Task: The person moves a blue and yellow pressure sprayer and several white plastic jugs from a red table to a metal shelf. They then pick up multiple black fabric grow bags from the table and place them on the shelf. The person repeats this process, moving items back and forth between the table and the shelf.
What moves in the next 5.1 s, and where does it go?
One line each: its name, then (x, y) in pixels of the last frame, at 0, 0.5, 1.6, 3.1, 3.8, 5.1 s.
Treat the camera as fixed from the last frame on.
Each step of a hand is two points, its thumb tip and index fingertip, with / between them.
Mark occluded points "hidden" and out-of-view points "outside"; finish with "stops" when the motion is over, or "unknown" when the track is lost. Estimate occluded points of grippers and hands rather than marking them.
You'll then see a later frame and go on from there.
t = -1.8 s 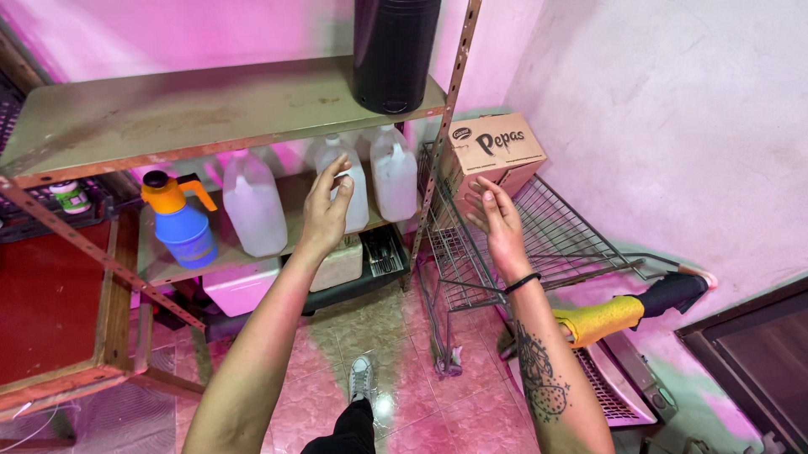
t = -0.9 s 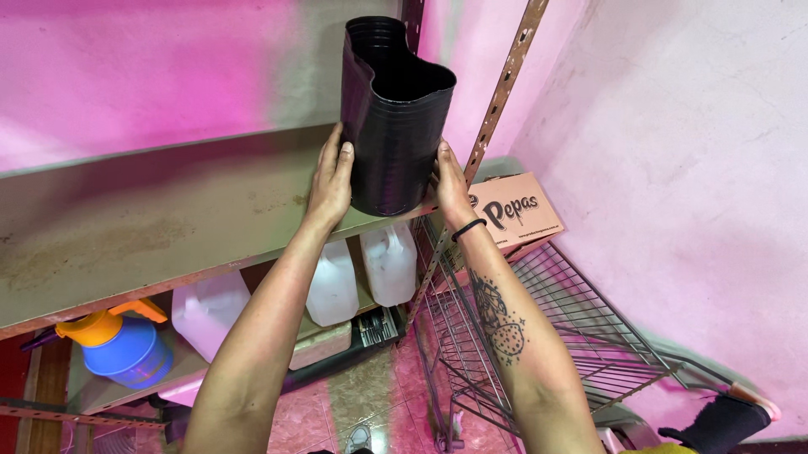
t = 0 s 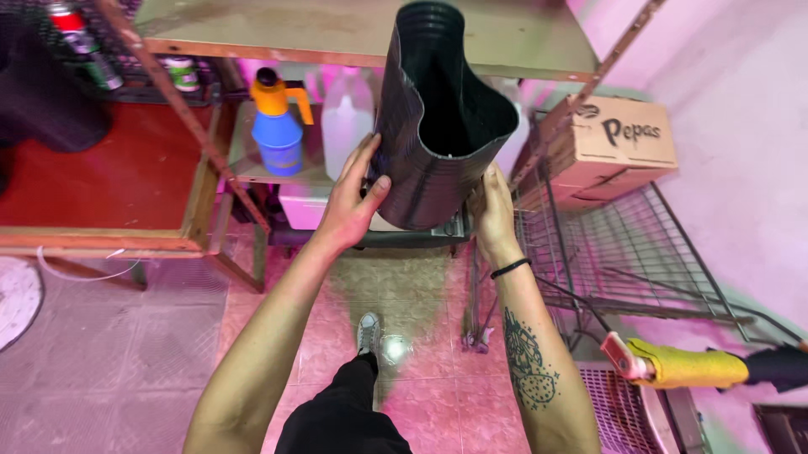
black plastic grow bag: (438, 126) (212, 193) (10, 167) outside stops
blue and yellow pressure sprayer: (276, 126) (276, 126) (276, 126) (276, 126) (276, 126) (270, 153)
left hand: (387, 178)/(379, 135) (171, 250)/(162, 217) outside (149, 279)/(158, 263) (249, 212)/(250, 203) (249, 156)/(249, 151)
right hand: (490, 164)/(482, 140) (257, 196)/(259, 182) (37, 162)/(46, 157) (252, 267)/(251, 255) (336, 228)/(337, 221) (279, 153)/(294, 155)

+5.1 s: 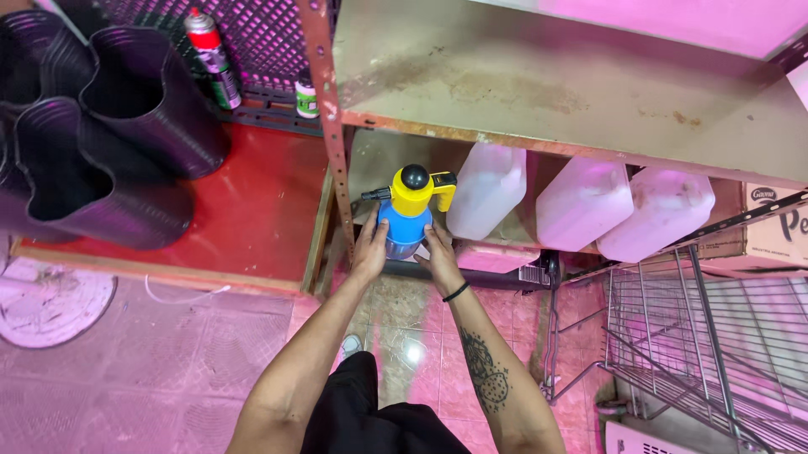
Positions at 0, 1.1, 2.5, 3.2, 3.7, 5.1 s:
blue and yellow pressure sprayer: (407, 212) (250, 230) (234, 106) stops
left hand: (387, 217)/(379, 204) (229, 247)/(220, 230) (217, 127)/(213, 132) (248, 301)/(252, 286) (368, 367)/(368, 345) (484, 188)/(469, 176)
right hand: (425, 220)/(430, 215) (256, 234)/(277, 222) (245, 111)/(263, 118) (371, 313)/(368, 300) (487, 401)/(479, 380) (528, 197)/(523, 194)

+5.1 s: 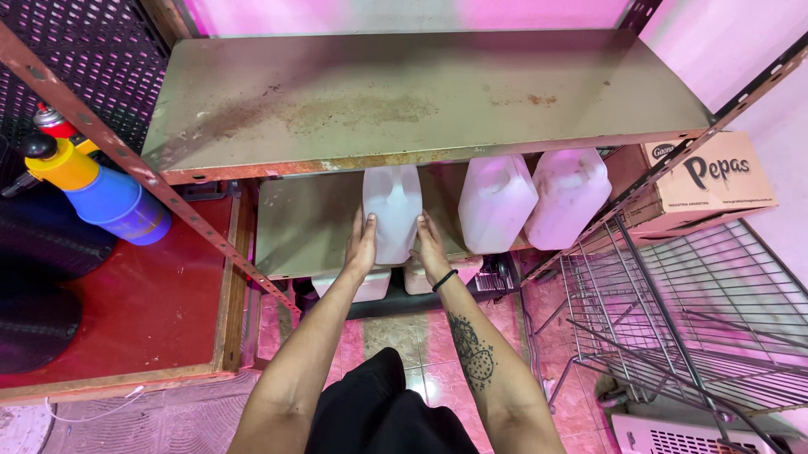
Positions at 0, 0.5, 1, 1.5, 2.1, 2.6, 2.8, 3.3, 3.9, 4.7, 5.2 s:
white plastic jug: (391, 212) (387, 254) (303, 367) (173, 353) (140, 238) (156, 187) (153, 188) (162, 204) stops
left hand: (372, 212)/(361, 203) (365, 278)/(353, 262) (272, 429)/(259, 394) (126, 422)/(118, 391) (87, 274)/(91, 257) (108, 219)/(111, 204) (104, 221)/(105, 206) (147, 333)/(149, 310) outside/(337, 424) (460, 298)/(450, 281) (467, 210)/(450, 200)
right hand: (418, 211)/(421, 208) (413, 280)/(421, 265) (336, 422)/(351, 375) (196, 406)/(221, 358) (143, 273)/(177, 250) (159, 218)/(187, 200) (157, 217)/(187, 200) (242, 339)/(256, 316) outside/(483, 433) (560, 313)/(547, 300) (524, 212)/(521, 209)

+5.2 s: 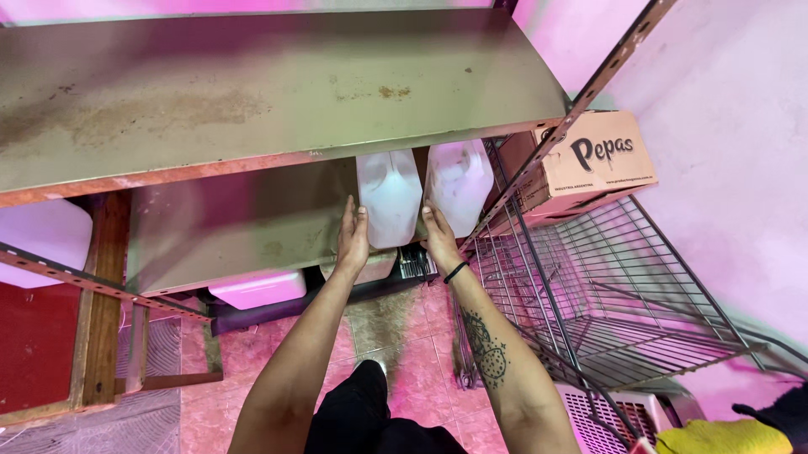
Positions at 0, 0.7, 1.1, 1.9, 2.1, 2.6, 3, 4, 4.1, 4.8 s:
white plastic jug: (389, 198) (385, 224) (338, 336) outside outside outside outside stops
left hand: (363, 207)/(350, 195) (358, 245)/(349, 227) (298, 393)/(289, 354) outside outside outside outside outside/(289, 444) outside/(317, 426) (434, 257)/(426, 240)
right hand: (426, 204)/(427, 200) (418, 245)/(422, 232) (375, 390)/(382, 352) outside outside outside outside outside/(454, 447) outside/(479, 439) (512, 277)/(509, 266)

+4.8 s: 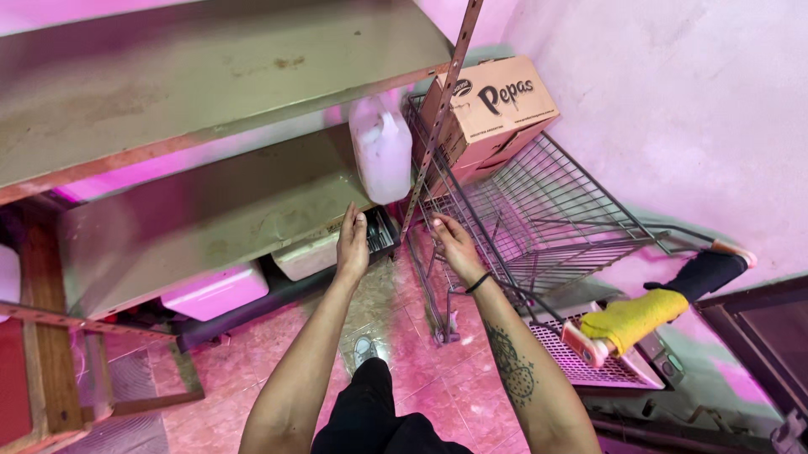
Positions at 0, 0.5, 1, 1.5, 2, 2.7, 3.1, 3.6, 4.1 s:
white plastic jug: (381, 149) (386, 147) (377, 163) (335, 288) (126, 449) outside outside outside outside
left hand: (359, 214)/(351, 202) (363, 144)/(348, 144) (358, 175)/(348, 171) (309, 317)/(299, 297) outside outside outside outside outside
right hand: (435, 219)/(433, 211) (417, 132)/(419, 133) (406, 167)/(409, 164) (370, 313)/(379, 286) outside/(206, 403) outside outside outside outside/(93, 438)

